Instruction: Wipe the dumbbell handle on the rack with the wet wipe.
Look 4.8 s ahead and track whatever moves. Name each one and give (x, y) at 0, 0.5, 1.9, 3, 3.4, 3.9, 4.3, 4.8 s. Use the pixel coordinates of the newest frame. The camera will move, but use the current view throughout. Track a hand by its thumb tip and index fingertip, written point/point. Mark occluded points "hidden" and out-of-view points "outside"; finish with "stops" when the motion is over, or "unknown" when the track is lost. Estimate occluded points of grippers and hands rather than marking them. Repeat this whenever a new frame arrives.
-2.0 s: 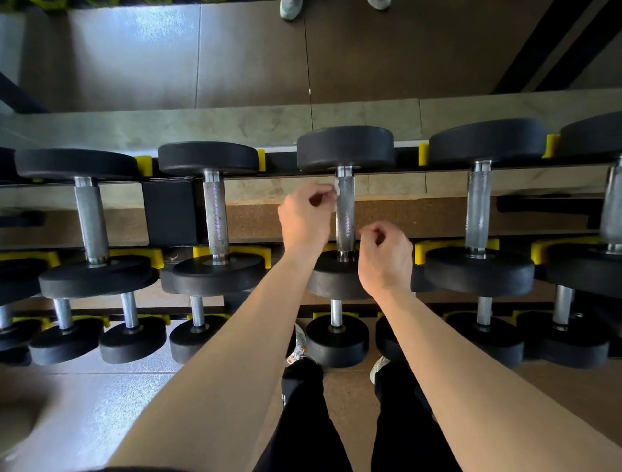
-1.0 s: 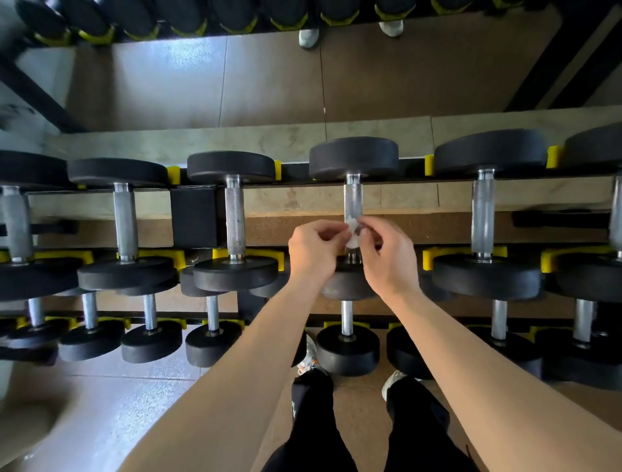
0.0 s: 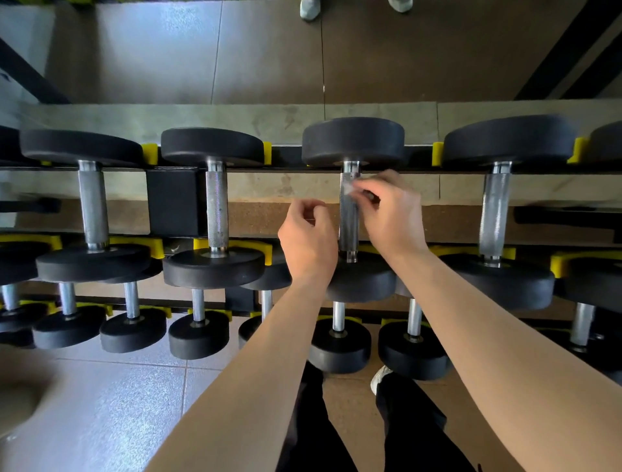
small white wet wipe: (349, 188) (352, 188) (359, 201) (362, 194) (361, 242) (363, 195) (357, 233) (357, 248)
right hand: (356, 192)/(356, 180) (355, 185)/(356, 178) (358, 193)/(359, 186) (365, 190)/(363, 187) (361, 236)/(363, 233) (363, 192)/(364, 182) (355, 233)/(358, 230) (354, 247)/(359, 243)

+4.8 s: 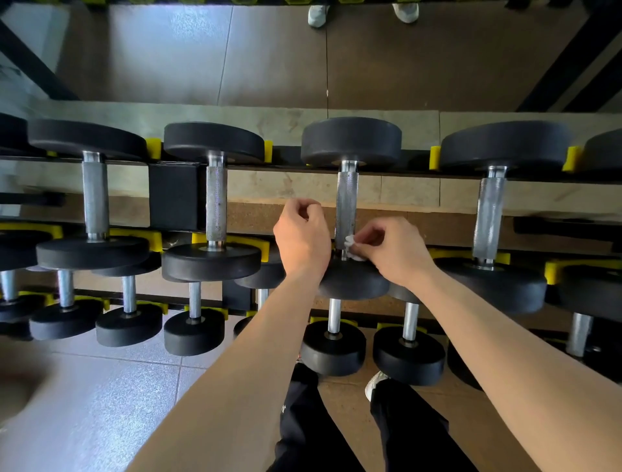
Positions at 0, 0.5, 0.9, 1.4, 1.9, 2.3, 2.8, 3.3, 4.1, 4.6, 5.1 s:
small white wet wipe: (352, 247) (354, 231) (345, 239) (336, 216) (345, 210) (343, 216) (344, 235) (364, 180) (271, 247) (193, 263) (113, 238)
left hand: (310, 207)/(321, 203) (310, 207)/(320, 203) (321, 209)/(328, 204) (338, 216)/(334, 205) (342, 203)/(343, 201) (338, 201)/(340, 199) (339, 231)/(339, 230) (318, 219)/(328, 208) (260, 249)/(273, 232) (187, 267)/(183, 248) (110, 238)/(111, 216)
right hand: (349, 246)/(354, 242) (352, 223)/(354, 221) (346, 235)/(349, 231) (347, 215)/(340, 206) (376, 228)/(366, 226) (377, 227)/(365, 227) (374, 226)/(365, 224) (365, 185)/(367, 174) (275, 249)/(278, 238) (205, 248)/(204, 240) (181, 217)/(188, 216)

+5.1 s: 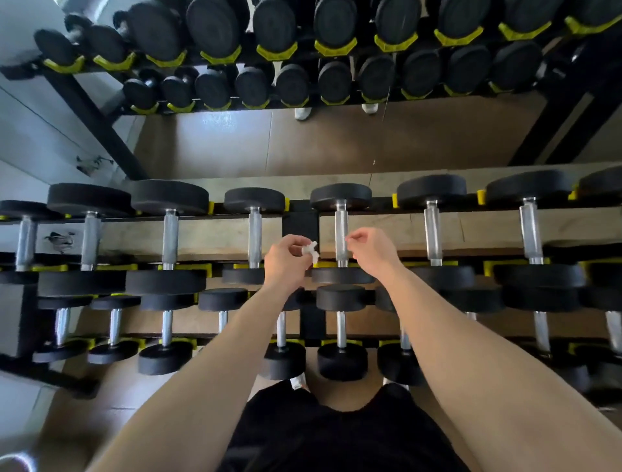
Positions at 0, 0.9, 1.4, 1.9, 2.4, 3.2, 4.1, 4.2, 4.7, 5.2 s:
small white wet wipe: (311, 251) (336, 236) (336, 246) (339, 248) (340, 259) (336, 247) (337, 213) (336, 214) (341, 223) (344, 220)
left hand: (310, 251)/(309, 238) (333, 233)/(332, 229) (334, 240)/(334, 238) (336, 243)/(335, 243) (337, 256)/(335, 257) (335, 242)/(334, 242) (317, 236)/(322, 231) stops
right hand: (349, 236)/(347, 238) (356, 240)/(352, 242) (355, 240)/(352, 241) (355, 241)/(350, 243) (355, 242)/(350, 243) (355, 242)/(350, 244) (343, 214)/(342, 209) (342, 215)/(342, 210) (337, 224)/(339, 219) (345, 221)/(342, 213)

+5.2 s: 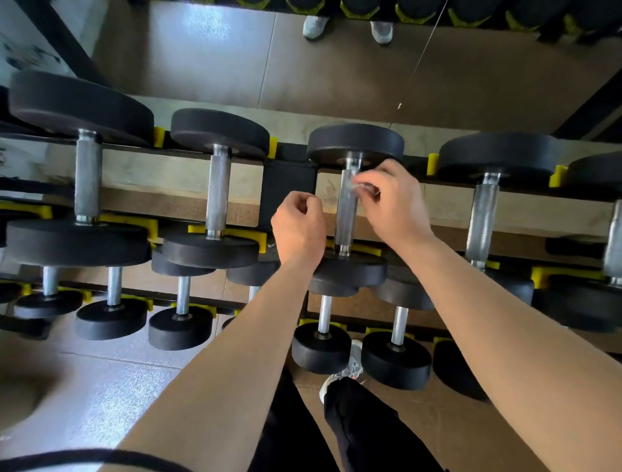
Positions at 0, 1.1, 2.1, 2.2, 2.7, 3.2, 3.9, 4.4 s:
small white wet wipe: (358, 186) (341, 217) (356, 238) (359, 231) (350, 201) (354, 182) (360, 187) (356, 220)
right hand: (358, 188)/(355, 175) (342, 219)/(343, 211) (353, 230)/(357, 226) (356, 220)/(359, 215) (355, 204)/(352, 196) (360, 182)/(361, 175) (366, 179)/(369, 174) (361, 212)/(358, 210)

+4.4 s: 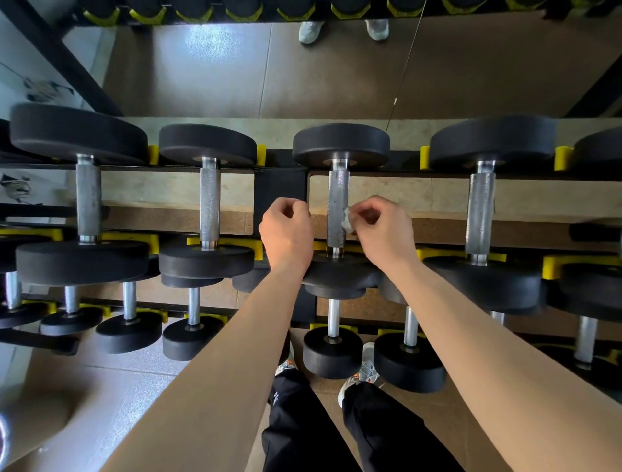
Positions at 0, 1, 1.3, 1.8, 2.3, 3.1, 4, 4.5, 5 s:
small white wet wipe: (347, 221) (349, 226) (345, 246) (335, 240) (335, 229) (335, 199) (341, 190) (334, 215) (331, 231)
left hand: (295, 206)/(306, 204) (295, 207)/(306, 205) (296, 207)/(307, 206) (296, 206)/(308, 206) (319, 215)/(323, 206) (332, 206)/(328, 204) (337, 178)/(337, 175) (330, 201)/(328, 200) (326, 218)/(325, 215)
right hand: (351, 212)/(348, 211) (344, 216)/(349, 215) (340, 244)/(346, 242) (331, 232)/(334, 231) (336, 221)/(336, 217) (359, 219)/(350, 221) stops

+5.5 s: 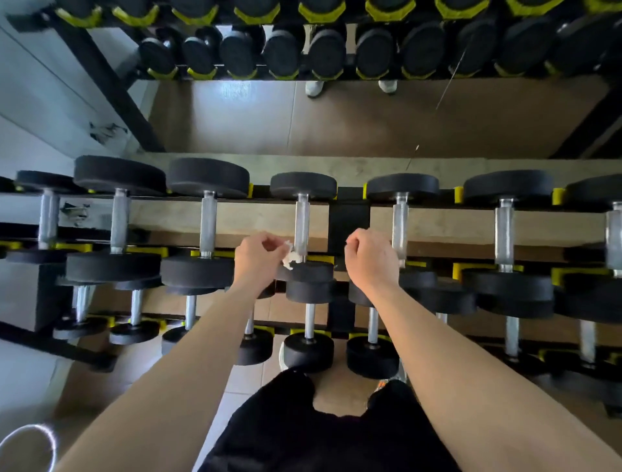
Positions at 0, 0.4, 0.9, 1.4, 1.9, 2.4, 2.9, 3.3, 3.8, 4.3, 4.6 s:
small white wet wipe: (291, 256) (290, 240) (298, 218) (298, 216) (298, 205) (298, 219) (297, 238) (296, 222) (297, 210) (294, 235) (297, 223)
left hand: (286, 243)/(284, 243) (283, 228)/(282, 225) (291, 210)/(292, 207) (291, 210)/(293, 207) (296, 202)/(296, 199) (294, 213)/(295, 212) (292, 231)/(293, 232) (291, 215)/(292, 214) (290, 202)/(292, 199) (288, 230)/(291, 226) (282, 228)/(285, 222)
right hand: (351, 240)/(347, 243) (320, 238)/(319, 242) (324, 238)/(316, 244) (325, 238)/(316, 244) (323, 238)/(314, 245) (323, 240)/(314, 245) (323, 240)/(314, 246) (323, 240)/(314, 244) (323, 240)/(314, 246) (300, 231)/(298, 226) (299, 221)/(300, 217)

